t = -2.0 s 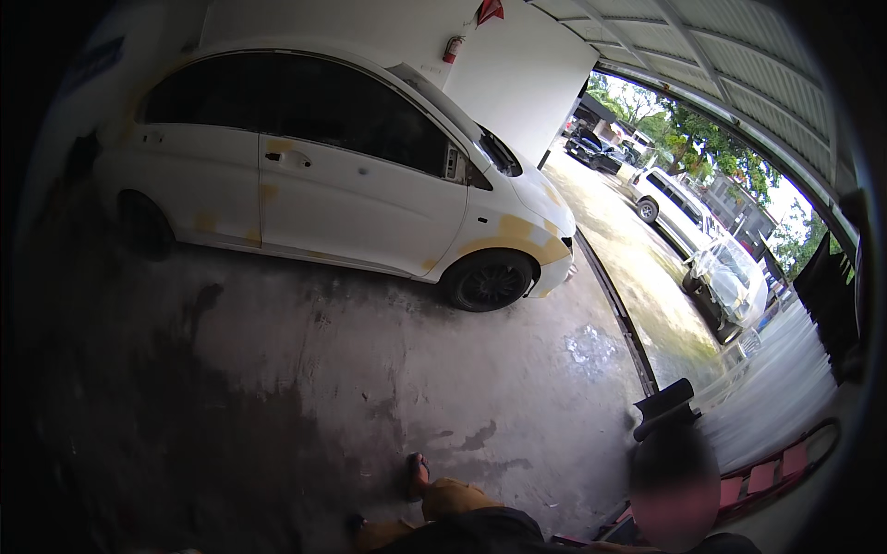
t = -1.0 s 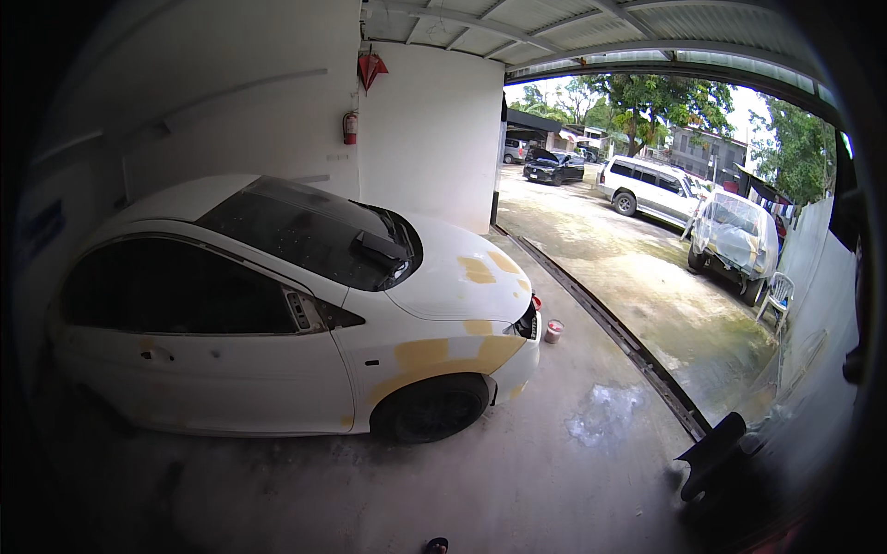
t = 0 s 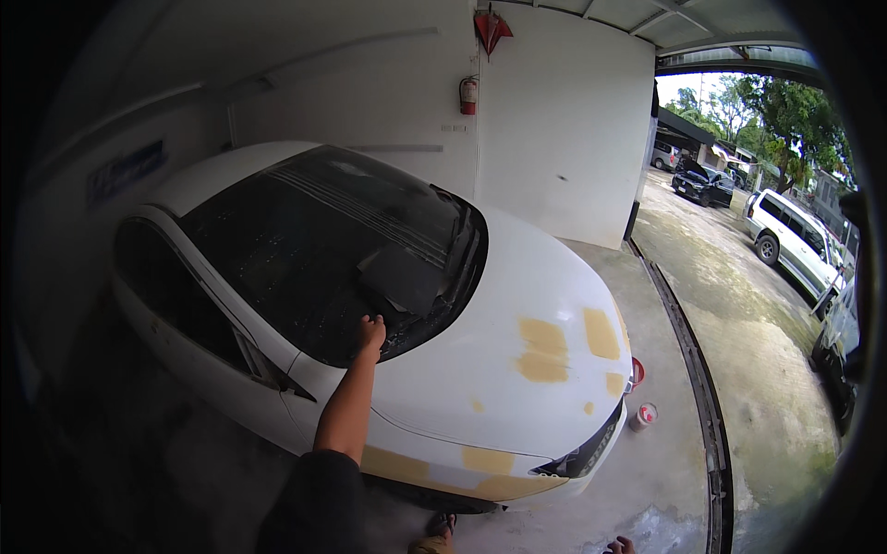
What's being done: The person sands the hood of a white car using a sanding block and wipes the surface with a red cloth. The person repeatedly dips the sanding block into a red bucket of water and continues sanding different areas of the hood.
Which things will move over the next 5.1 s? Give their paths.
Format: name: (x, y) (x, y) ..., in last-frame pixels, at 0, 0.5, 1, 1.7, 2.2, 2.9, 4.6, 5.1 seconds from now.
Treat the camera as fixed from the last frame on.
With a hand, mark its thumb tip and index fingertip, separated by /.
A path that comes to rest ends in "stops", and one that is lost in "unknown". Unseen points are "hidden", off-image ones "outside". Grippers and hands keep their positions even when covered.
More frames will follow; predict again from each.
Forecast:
dark sandpaper sheet: (392, 287) (379, 291) (365, 227) (388, 418) (396, 497) (516, 506) (583, 473) (565, 450)
left hand: (380, 317)/(369, 319) (379, 306)/(367, 311) (358, 230)/(349, 218) (319, 430)/(340, 417) (357, 535)/(365, 512) (496, 490)/(508, 473) (567, 443)/(567, 427) (546, 422)/(544, 410)
right hand: outside/(604, 549) outside (561, 544)/(560, 545) (518, 428)/(479, 438) (458, 435)/(414, 477) (520, 517)/(515, 513) (578, 484)/(595, 442) (558, 468)/(579, 426)

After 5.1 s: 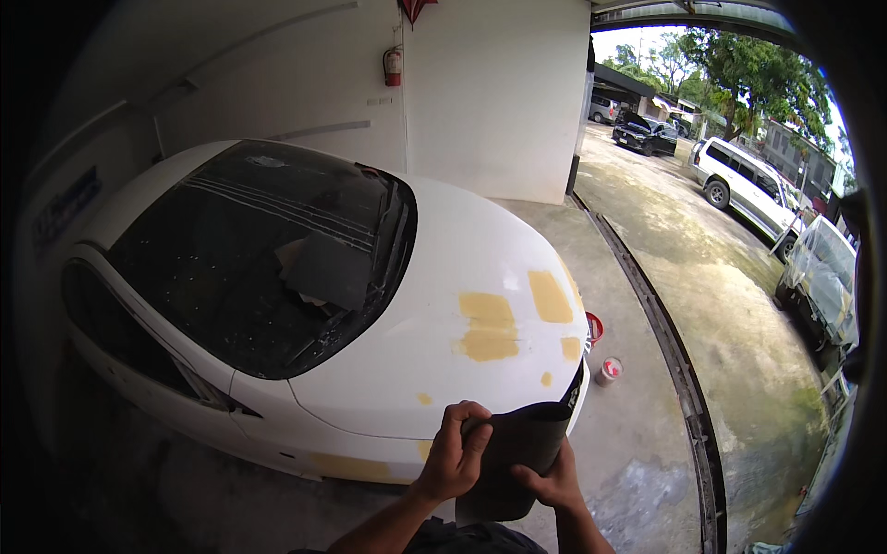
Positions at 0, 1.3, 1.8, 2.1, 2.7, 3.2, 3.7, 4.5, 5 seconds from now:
dark sandpaper sheet: (510, 457) (504, 469) (541, 493) (605, 516) (588, 550) (543, 500) (581, 506) (514, 534) (517, 533)
left hand: (485, 427)/(481, 414) (455, 422)/(455, 419) (526, 490)/(524, 478) (537, 552)/(524, 551) outside (553, 449)/(544, 433) (544, 441)/(539, 445) (535, 493)/(526, 490) (499, 500)/(474, 487)
right hand: (510, 470)/(529, 419) (539, 454)/(534, 462) (550, 503)/(547, 482) (608, 541)/(622, 528) outside/(627, 541) (592, 469)/(558, 483) (547, 450)/(535, 456) (538, 492)/(531, 493) (570, 489)/(571, 497)

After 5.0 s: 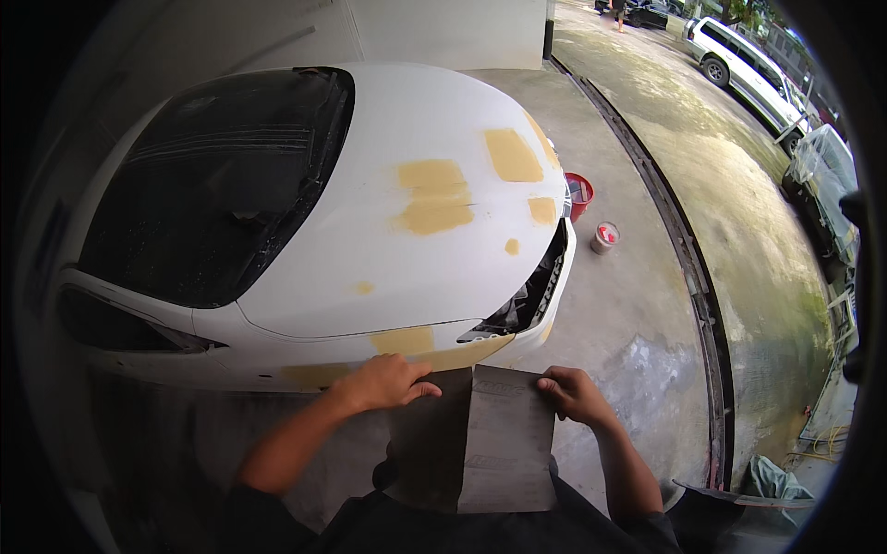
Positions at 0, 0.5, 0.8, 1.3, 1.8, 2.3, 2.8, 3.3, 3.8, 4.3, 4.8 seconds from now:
dark sandpaper sheet: (471, 439) (475, 428) (521, 422) (554, 384) (478, 353) (410, 376) (400, 378) (380, 376) (372, 394) (379, 419) (392, 501)
half sheet of sandpaper: hidden hidden (392, 422) (291, 234) (243, 191) stops
left hand: (443, 400)/(417, 383) (392, 387)/(388, 377) (348, 383)/(346, 379) (238, 241)/(231, 240) (471, 415)/(480, 354) (413, 378)/(410, 357) (400, 374)/(401, 358) (340, 357)/(359, 371) (345, 345)/(345, 361) (371, 388)/(370, 387) (365, 514)/(334, 508)
right hand: (533, 385)/(539, 393) (545, 387)/(547, 383) (568, 382)/(570, 380) (591, 351)/(597, 351) (521, 338)/(488, 332) (441, 364)/(441, 365) (425, 366)/(436, 372) (400, 360)/(411, 369) (383, 371)/(400, 344) (367, 383)/(396, 383) (439, 512)/(484, 486)

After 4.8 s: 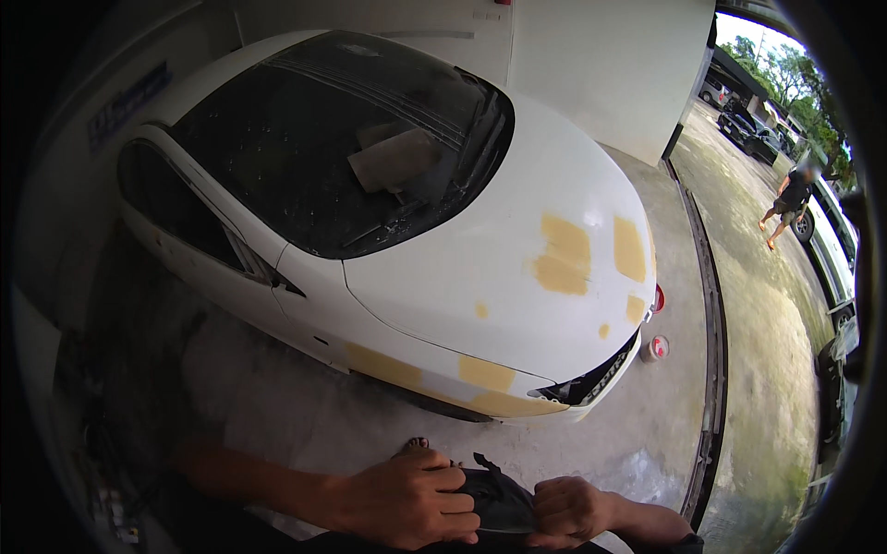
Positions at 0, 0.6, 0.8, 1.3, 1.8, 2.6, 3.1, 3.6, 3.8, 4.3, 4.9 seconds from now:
dark sandpaper sheet: (502, 524) (522, 393) (498, 436) (502, 455) (555, 475) (617, 495) (669, 413) (648, 336) (633, 320) (672, 314) (654, 294)
quarter sheet of sandpaper: hidden hidden hidden hidden (482, 464) (451, 223) (453, 214) stops
left hand: (479, 532)/(443, 521) (528, 380)/(516, 352) (531, 392)/(530, 384) (521, 406)/(510, 404) (511, 441)/(504, 427) (431, 226)/(419, 217) (639, 354)/(638, 318) (646, 331)/(638, 331) (632, 314)/(624, 318) (670, 314)/(667, 318) (656, 292)/(643, 293)
right hand: (534, 540)/(576, 525) (527, 424)/(535, 438) (591, 417)/(544, 420) (522, 408)/(516, 410) (535, 444)/(538, 433) (632, 484)/(637, 483) (681, 405)/(681, 404) (714, 331)/(721, 319) (716, 340)/(723, 329) (652, 312)/(649, 300) (654, 281)/(654, 281)

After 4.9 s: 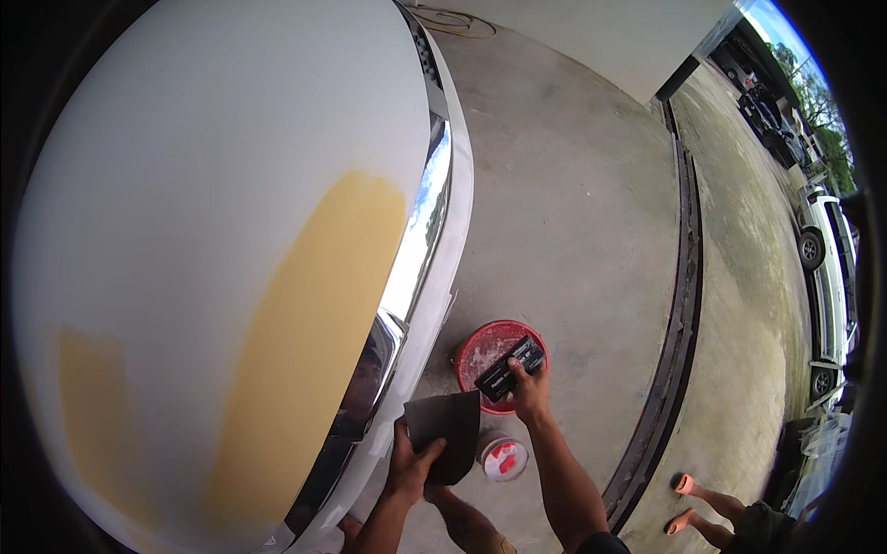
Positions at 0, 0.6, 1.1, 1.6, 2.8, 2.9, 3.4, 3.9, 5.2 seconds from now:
dark sandpaper sheet: (445, 434) (364, 491) (406, 518) (376, 514) (458, 494) (496, 464) (575, 503) (543, 469) (119, 426)
black sanding block: (509, 368) (408, 476) (433, 450) (400, 519) (458, 494) (497, 464) (575, 503) (543, 469) (111, 435)
red cloth: (504, 460) (504, 460) (504, 460) (504, 460) (504, 460) (504, 460) (512, 449) (520, 459) (88, 428)
left hand: (444, 441)/(420, 415) (338, 463)/(394, 449) (372, 509)/(366, 469) (340, 484)/(382, 443) (454, 495)/(438, 455) (477, 485)/(459, 457) (514, 457)/(508, 440) (518, 464)/(513, 450) (101, 452)/(72, 417)
right hand: (508, 363)/(513, 356) (362, 494)/(438, 434) (465, 509)/(440, 448) (383, 535)/(402, 512) (454, 516)/(460, 479) (495, 495)/(506, 467) (563, 513)/(575, 498) (549, 462)/(542, 461) (146, 478)/(135, 426)

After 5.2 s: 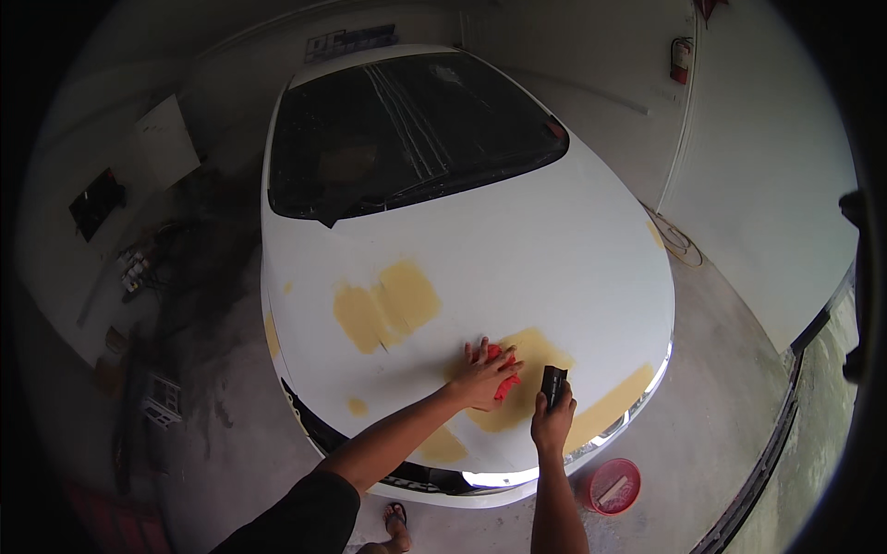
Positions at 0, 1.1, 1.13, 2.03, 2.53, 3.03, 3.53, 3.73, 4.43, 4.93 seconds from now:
dark sandpaper sheet: (553, 386) (498, 392) (512, 381) (507, 377) (481, 386) (549, 351) (479, 408) (554, 366) (549, 363) (469, 392)
black sanding block: (553, 386) (498, 392) (512, 381) (507, 377) (481, 386) (549, 351) (479, 408) (554, 366) (549, 363) (469, 392)
red cloth: (499, 371) (414, 294) (413, 293) (475, 293) (424, 286) (423, 283) (424, 278) (427, 282) (428, 283) (435, 278)
left hand: (512, 386)/(518, 364) (409, 362)/(451, 324) (408, 363)/(450, 325) (487, 326)/(498, 318) (413, 358)/(455, 324) (410, 359)/(456, 323) (405, 360)/(457, 325) (407, 357)/(457, 322) (410, 358)/(459, 322) (436, 335)/(456, 321)
right hand: (539, 409)/(566, 391) (505, 397)/(521, 381) (506, 398)/(520, 380) (503, 398)/(512, 377) (482, 396)/(491, 374) (525, 374)/(541, 363) (485, 416)/(495, 397) (522, 405)/(536, 391) (514, 407)/(526, 389) (478, 405)/(492, 383)

